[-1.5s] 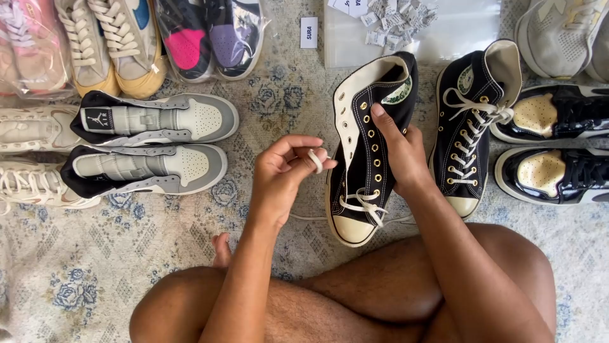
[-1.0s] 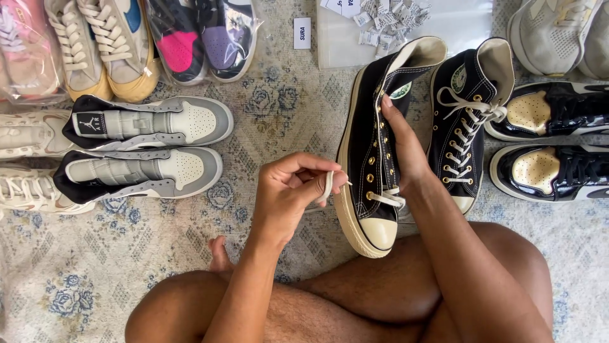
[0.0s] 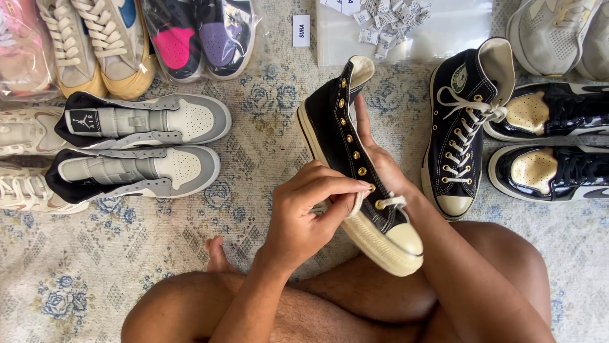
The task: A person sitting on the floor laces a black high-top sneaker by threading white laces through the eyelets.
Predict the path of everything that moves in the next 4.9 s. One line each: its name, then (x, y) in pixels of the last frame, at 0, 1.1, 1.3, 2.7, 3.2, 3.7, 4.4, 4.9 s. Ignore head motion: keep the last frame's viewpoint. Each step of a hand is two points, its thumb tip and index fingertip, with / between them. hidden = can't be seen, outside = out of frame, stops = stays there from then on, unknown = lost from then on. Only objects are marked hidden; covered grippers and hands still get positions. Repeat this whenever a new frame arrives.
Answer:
black high-top sneaker: (354, 162) (350, 156) (350, 156) (361, 119) (360, 116) (359, 116) (350, 123) (353, 118)
white shoelace: (360, 201) (360, 201) (361, 201) (334, 180) (336, 178) (335, 177) (331, 173) (332, 172)
left hand: (360, 191)/(366, 187) (362, 189)/(369, 184) (362, 191)/(370, 188) (327, 166)/(328, 156) (321, 164)/(328, 161) (323, 159)/(325, 157) (321, 157)/(326, 159) (322, 154)/(328, 159)
right hand: (357, 139)/(365, 99) (397, 119)/(358, 96) (399, 117)/(355, 95) (346, 168)/(354, 119) (351, 160)/(359, 106) (351, 160)/(358, 108) (333, 166)/(331, 148) (333, 158)/(335, 150)

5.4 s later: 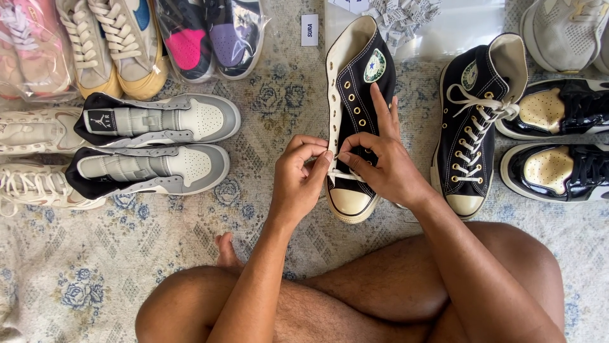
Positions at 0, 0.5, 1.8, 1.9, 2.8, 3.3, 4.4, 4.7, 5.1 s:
black high-top sneaker: (358, 118) (349, 122) (351, 137) (351, 137) (350, 141) (350, 140) (351, 136) (350, 134) (341, 145)
white shoelace: (338, 171) (336, 168) (345, 175) (344, 176) (353, 156) (347, 186) (355, 224) (350, 206) (344, 202)
left hand: (328, 154)/(333, 158) (323, 153)/(326, 156) (319, 193)/(309, 168) (324, 200)/(303, 165) (313, 197)/(305, 188) (329, 262)/(322, 255) (364, 265)/(358, 259) (341, 213)/(334, 213) (329, 199)/(327, 200)
right hand: (340, 154)/(341, 151) (346, 149)/(344, 145) (348, 163)/(373, 124) (356, 165)/(389, 128) (358, 197)/(366, 200) (370, 192)/(367, 189) (360, 213)/(370, 187) (358, 212)/(365, 187) (349, 217)/(362, 194)

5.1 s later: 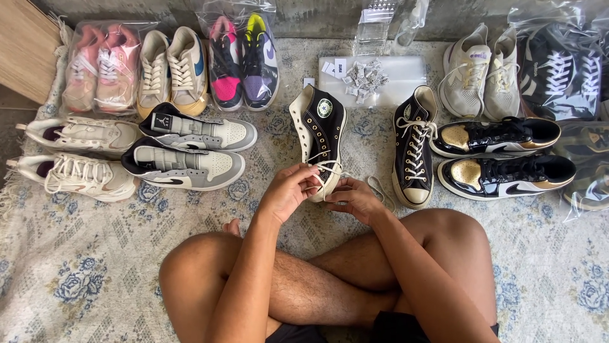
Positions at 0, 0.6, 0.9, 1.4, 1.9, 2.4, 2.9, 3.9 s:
white shoelace: (324, 170) (322, 178) (323, 180) (315, 186) (302, 181) (315, 176) (320, 177) (322, 178)
left hand: (315, 166)/(313, 171) (302, 161)/(304, 165) (304, 163)/(305, 166) (293, 160)/(295, 167) (270, 146)/(267, 146) (312, 199)/(313, 190) (316, 200)/(318, 193) (314, 206)/(315, 203)
right hand: (327, 200)/(335, 188) (331, 203)/(335, 194) (335, 211)/(339, 197) (340, 204)/(347, 199) (327, 203)/(323, 187) (345, 194)/(345, 188) (345, 196)/(345, 185) (339, 188)/(344, 188)

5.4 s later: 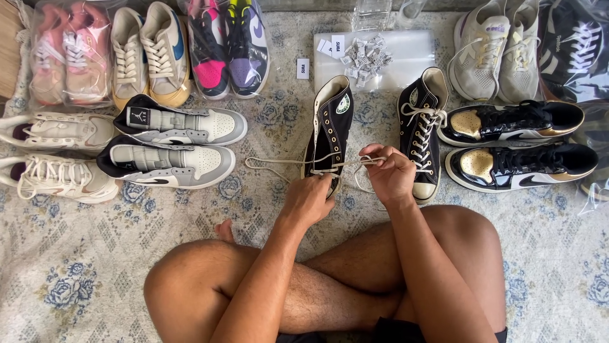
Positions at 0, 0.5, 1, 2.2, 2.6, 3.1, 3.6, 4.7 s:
white shoelace: (331, 168) (334, 168) (335, 169) (323, 171) (317, 167) (316, 165) (317, 164) (325, 164)
left hand: (331, 196)/(326, 189) (329, 195)/(330, 190) (323, 191)/(325, 199) (281, 173)/(278, 174) (294, 166)/(297, 160) (301, 169)/(301, 165) (305, 165)/(304, 163) (308, 163)/(304, 159)
right hand: (387, 166)/(387, 166) (383, 168)/(384, 168) (376, 159)/(371, 173) (358, 170)/(359, 189) (337, 157)/(335, 145) (329, 156)/(325, 149) (326, 156)/(325, 154) (360, 157)/(360, 159)

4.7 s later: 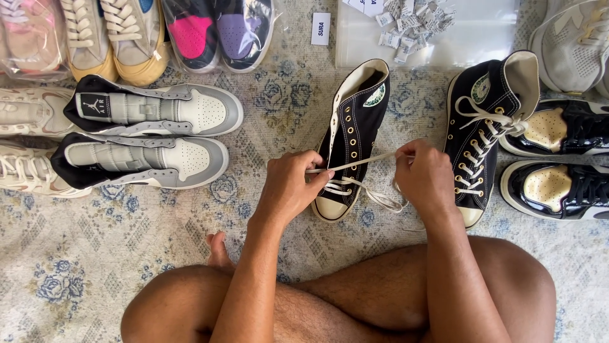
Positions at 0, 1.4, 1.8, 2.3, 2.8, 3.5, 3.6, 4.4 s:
white shoelace: (350, 171) (343, 175) (347, 183) (350, 177) (345, 174) (333, 176) (333, 176) (328, 185)
left hand: (328, 176)/(323, 168) (328, 173)/(330, 168) (353, 188)/(348, 178) (344, 181)/(339, 184) (322, 164)/(323, 164) (316, 175)/(315, 173) (318, 182)/(314, 175) (316, 189)/(316, 187)
right hand: (398, 160)/(397, 161) (364, 177)/(361, 165) (356, 178)/(352, 152) (357, 181)/(351, 156) (370, 174)/(375, 163) (339, 174)/(341, 160) (338, 174)/(340, 161) (338, 187)/(339, 185)

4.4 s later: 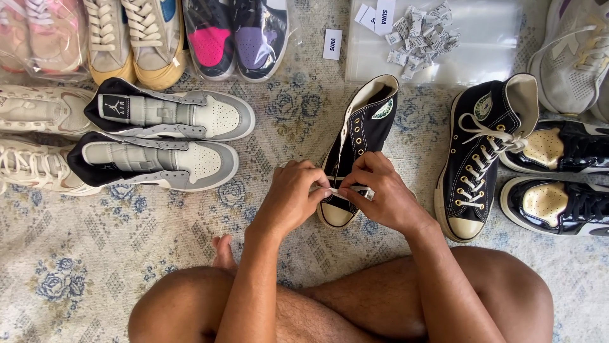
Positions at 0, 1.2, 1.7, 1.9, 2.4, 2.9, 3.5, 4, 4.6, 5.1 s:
white shoelace: (336, 191) (338, 191) (339, 194) (339, 193) (341, 189) (344, 190) (347, 189) (341, 192) (344, 193) (348, 192)
left hand: (324, 194)/(324, 193) (308, 193)/(309, 198) (325, 199)/(322, 204) (322, 198)/(318, 201) (316, 190)/(316, 195) (311, 183)/(311, 193) (314, 181)/(312, 187) (329, 198)/(327, 199) (318, 185)/(315, 185) (320, 180)/(316, 180)
right hand: (345, 194)/(346, 191) (361, 209)/(356, 205) (350, 201)/(352, 204) (353, 203)/(355, 204) (368, 198)/(366, 203) (379, 210)/(385, 217) (379, 200)/(370, 193) (350, 207)/(347, 211) (366, 222)/(359, 227) (369, 251)/(366, 255)

